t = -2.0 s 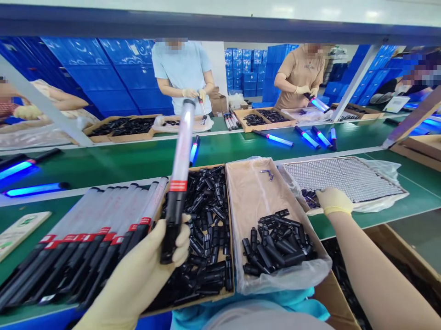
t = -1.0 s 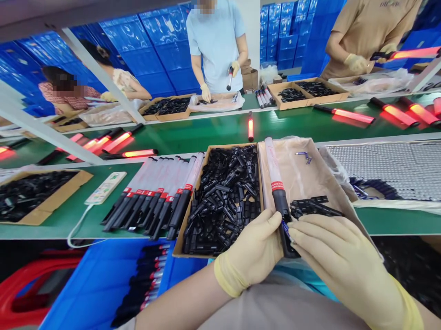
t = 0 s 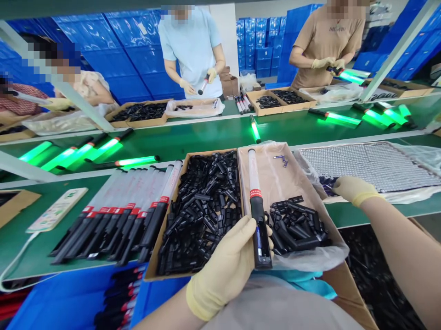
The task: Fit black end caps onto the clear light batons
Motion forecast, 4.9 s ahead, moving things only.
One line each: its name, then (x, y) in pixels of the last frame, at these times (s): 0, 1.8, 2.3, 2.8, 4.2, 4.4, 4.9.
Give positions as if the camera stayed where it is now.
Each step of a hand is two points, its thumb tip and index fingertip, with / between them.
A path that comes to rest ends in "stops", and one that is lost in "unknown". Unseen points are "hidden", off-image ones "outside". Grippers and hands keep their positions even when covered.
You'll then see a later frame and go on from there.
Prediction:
clear light baton with black handle: (256, 197) (262, 208) (260, 208) (255, 207) (167, 222) (169, 219) (170, 217)
small blue battery: (259, 240) (251, 246) (249, 246) (248, 247) (174, 257) stops
left hand: (256, 218)/(265, 225) (253, 219)/(266, 222) (251, 220)/(262, 226) (249, 220)/(261, 217) (167, 239)/(180, 219) (167, 236)/(182, 217) (167, 234)/(182, 216)

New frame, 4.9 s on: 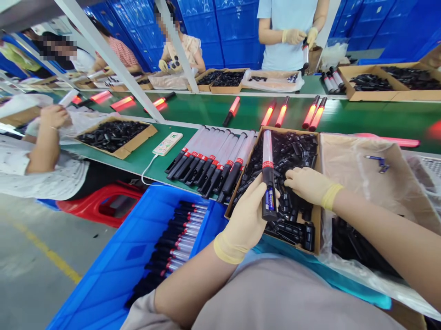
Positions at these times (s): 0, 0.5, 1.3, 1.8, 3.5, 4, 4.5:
clear light baton with black handle: (268, 169) (265, 166) (291, 168) (294, 165) hidden hidden hidden
clear light baton with black handle: (185, 150) (185, 150) (185, 150) (185, 150) hidden (274, 152) (287, 175)
left hand: (268, 181)/(274, 173) (266, 178)/(271, 169) (294, 189)/(301, 176) (302, 187)/(303, 190) unknown
right hand: (294, 186)/(290, 189) (290, 204)/(285, 193) (298, 200)/(292, 193) (301, 199)/(305, 171) outside unknown

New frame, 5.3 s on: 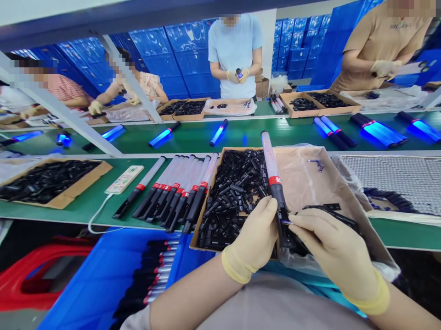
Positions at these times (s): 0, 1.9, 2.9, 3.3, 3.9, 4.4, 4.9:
clear light baton with black handle: (275, 183) (297, 180) (271, 181) (275, 185) (270, 192) (190, 189) (203, 200)
small blue battery: (286, 222) (295, 225) (287, 211) (287, 219) (249, 214) (222, 211) (228, 229)
left hand: (281, 195)/(288, 199) (290, 199)/(297, 203) (279, 195)/(281, 201) (277, 199)/(282, 205) (285, 204)/(289, 207) (214, 194)/(219, 197) (226, 205)/(232, 209)
right hand: (297, 223)/(290, 222) (384, 199)/(388, 204) (359, 196)/(351, 189) (362, 195)/(374, 199) (295, 224)/(292, 220) (275, 196)/(272, 197) (256, 196)/(252, 191)

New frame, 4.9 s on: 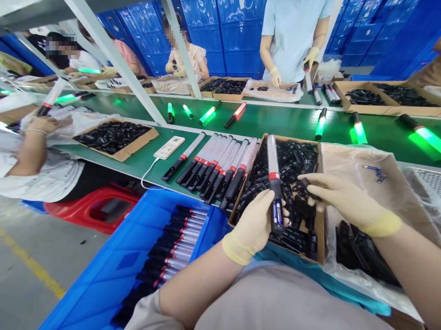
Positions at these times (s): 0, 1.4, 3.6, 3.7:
clear light baton with black handle: (274, 178) (317, 185) hidden hidden
clear light baton with black handle: (183, 158) (183, 158) (231, 142) (268, 157)
black plastic cover cap: (305, 188) (309, 226) hidden hidden
left hand: (277, 189)/(281, 195) (315, 200)/(318, 208) (254, 159)/(252, 172) (271, 161)/(274, 171)
right hand: (305, 188)/(296, 182) (317, 215)/(305, 218) (439, 226)/outside (430, 225)/outside

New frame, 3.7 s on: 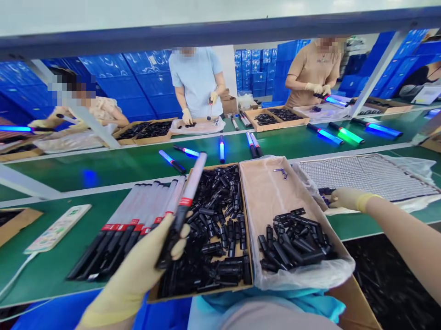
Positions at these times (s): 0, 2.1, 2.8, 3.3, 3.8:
clear light baton with black handle: (185, 204) (235, 208) (227, 208) (233, 208) (238, 209)
small blue battery: hidden (245, 245) (234, 246) (246, 247) (258, 248)
left hand: (174, 215)/(185, 221) (239, 220)/(244, 222) (235, 220)/(236, 231) unknown
right hand: (324, 204)/(333, 206) (247, 250)/(250, 251) (325, 195)/(327, 203) (334, 198)/(339, 204) unknown

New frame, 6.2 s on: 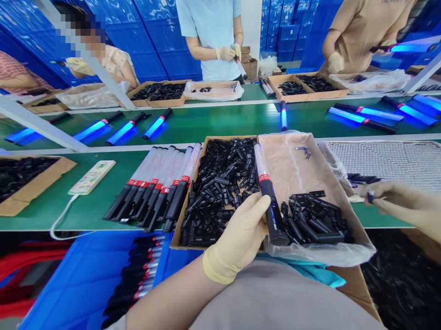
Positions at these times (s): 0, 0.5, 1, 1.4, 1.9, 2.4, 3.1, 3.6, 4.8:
clear light baton with black handle: (265, 182) (249, 190) (214, 189) (196, 196) (196, 193) (220, 193) (224, 192) (228, 188) (200, 163)
small blue battery: (370, 196) (271, 223) (233, 222) (214, 226) (206, 227) (228, 231) (230, 232) (230, 232) hidden
black plastic cover cap: hidden hidden hidden hidden hidden (242, 213) (247, 213) (237, 235) (220, 201)
left hand: (274, 195)/(277, 199) (262, 207)/(268, 206) (223, 202)/(233, 200) (203, 206)/(213, 205) (202, 205)/(211, 212) (223, 209)/(238, 205) (225, 210)/(238, 209) (226, 211)/(240, 196) (211, 182)/(218, 179)
right hand: (369, 194)/(367, 196) (271, 227)/(267, 213) (238, 227)/(232, 217) (230, 226)/(217, 215) (240, 222)/(236, 208) (240, 214)/(237, 205) (246, 216)/(242, 199) (238, 227)/(234, 222) (217, 204)/(229, 175)

